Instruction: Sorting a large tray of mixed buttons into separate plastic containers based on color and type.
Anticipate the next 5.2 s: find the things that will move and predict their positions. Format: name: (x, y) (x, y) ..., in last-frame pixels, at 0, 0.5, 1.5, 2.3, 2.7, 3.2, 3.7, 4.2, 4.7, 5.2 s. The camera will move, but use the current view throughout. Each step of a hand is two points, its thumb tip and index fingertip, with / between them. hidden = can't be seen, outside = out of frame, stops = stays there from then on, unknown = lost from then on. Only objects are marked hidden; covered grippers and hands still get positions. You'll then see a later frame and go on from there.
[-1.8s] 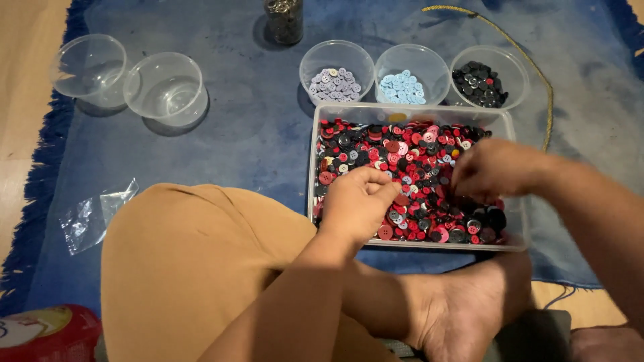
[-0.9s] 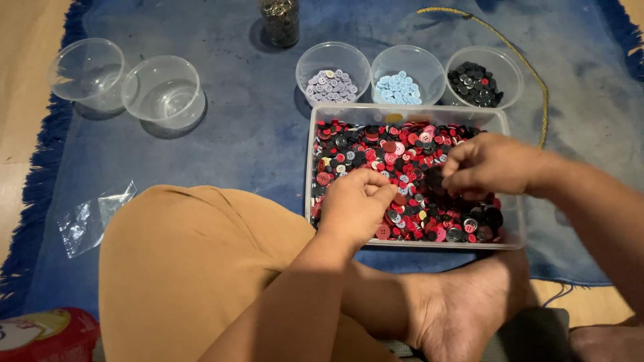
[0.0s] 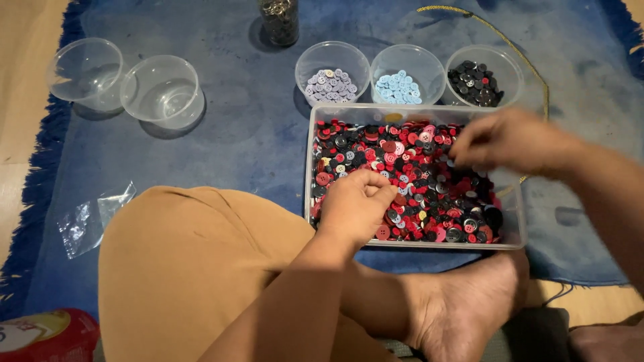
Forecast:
right hand: (463, 162)/(457, 161) (455, 186)/(437, 187) (449, 201)/(449, 197) (505, 89)/(498, 93) (428, 181)/(427, 175) (447, 158)/(440, 155) (435, 160)/(431, 149) (428, 163)/(428, 158) (474, 121)/(472, 123) (448, 162)/(445, 158)

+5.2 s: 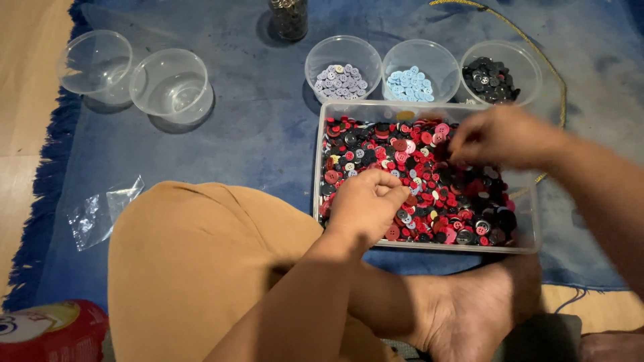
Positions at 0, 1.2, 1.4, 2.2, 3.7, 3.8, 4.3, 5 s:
black button: hidden hidden hidden hidden (436, 174) (427, 181) (421, 178) hidden
left hand: (400, 194)/(402, 193) (406, 199)/(401, 196) (409, 200)/(406, 199) (423, 205)/(422, 206) (405, 181)/(410, 183) (412, 182)/(417, 181) (405, 182)/(406, 175) (401, 193)/(407, 178)
right hand: (461, 160)/(457, 156) (451, 188)/(444, 180) (443, 187)/(443, 180) (452, 191)/(458, 185) (447, 180)/(445, 181) (438, 186)/(439, 190) (432, 179)/(424, 171) (477, 126)/(473, 128)

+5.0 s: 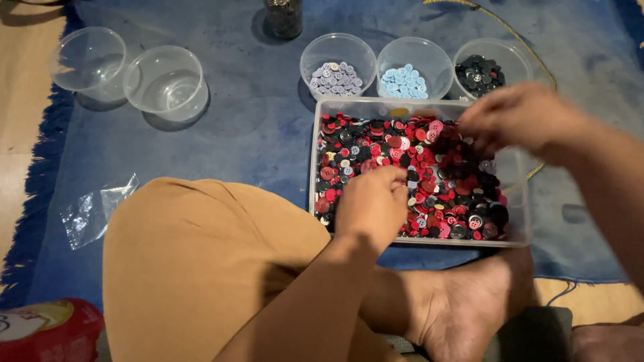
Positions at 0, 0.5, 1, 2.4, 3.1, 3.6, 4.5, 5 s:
left hand: (396, 191)/(402, 176) (384, 211)/(398, 207) (409, 190)/(411, 185) (408, 199)/(414, 190) (396, 200)/(401, 195) (401, 201)/(403, 194) (400, 204)/(405, 198) (398, 205)/(406, 201)
right hand: (470, 125)/(466, 127) (457, 207)/(451, 199) (451, 166)/(441, 166) (444, 180)/(435, 181) (475, 186)/(464, 183) (440, 179)/(431, 179) (470, 173)/(460, 170) (461, 173)/(448, 172)

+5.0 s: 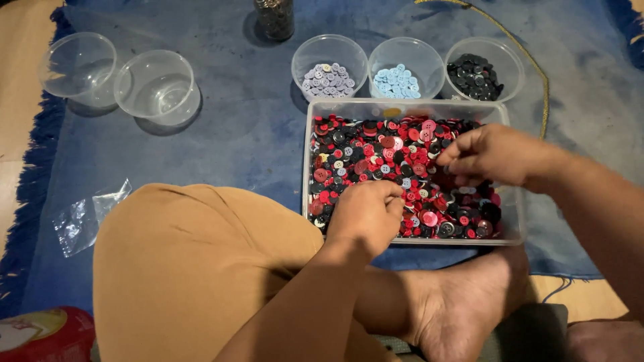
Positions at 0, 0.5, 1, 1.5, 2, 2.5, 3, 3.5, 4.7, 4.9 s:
right hand: (454, 171)/(442, 170) (492, 82)/(492, 90) (433, 194)/(435, 184) (444, 181)/(441, 181) (440, 172)/(442, 174) (431, 182)/(434, 183) (429, 162)/(440, 173) (447, 179)/(447, 179) (488, 88)/(487, 90) (504, 81)/(502, 71)

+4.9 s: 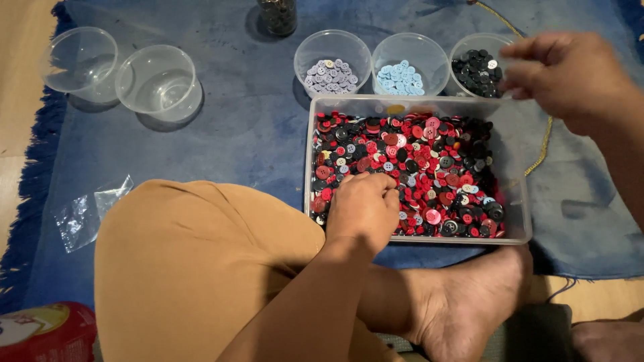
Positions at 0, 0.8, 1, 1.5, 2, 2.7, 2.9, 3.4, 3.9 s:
right hand: (509, 76)/(506, 66) (470, 143)/(454, 150) (471, 138)/(456, 147) (498, 88)/(496, 95) (463, 179)/(459, 177) (435, 189)/(435, 184) (452, 177)/(451, 178) (472, 161)/(467, 163) (462, 168)/(456, 166)

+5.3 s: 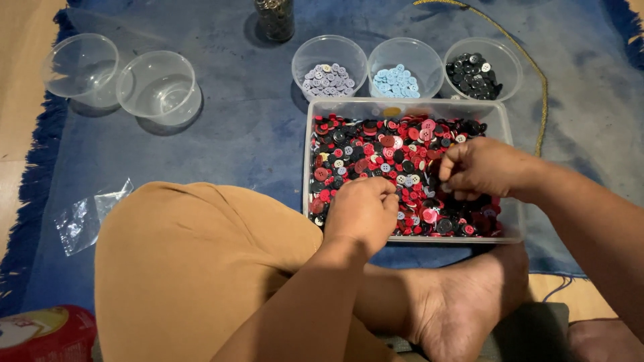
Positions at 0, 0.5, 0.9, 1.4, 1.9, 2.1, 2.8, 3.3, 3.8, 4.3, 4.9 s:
large glossy black button: (444, 225) (444, 225) (444, 225) (444, 225) (444, 225) (442, 228) (447, 204) (450, 186) hidden hidden hidden
right hand: (451, 188)/(448, 185) (439, 206)/(438, 204) (457, 184)/(460, 186) (458, 196)/(454, 196) (454, 189)/(450, 183) (447, 239)/(446, 228) (466, 216)/(468, 214) (461, 188)/(455, 194) (507, 74)/(499, 63) (422, 240)/(421, 221) (459, 165)/(449, 163)

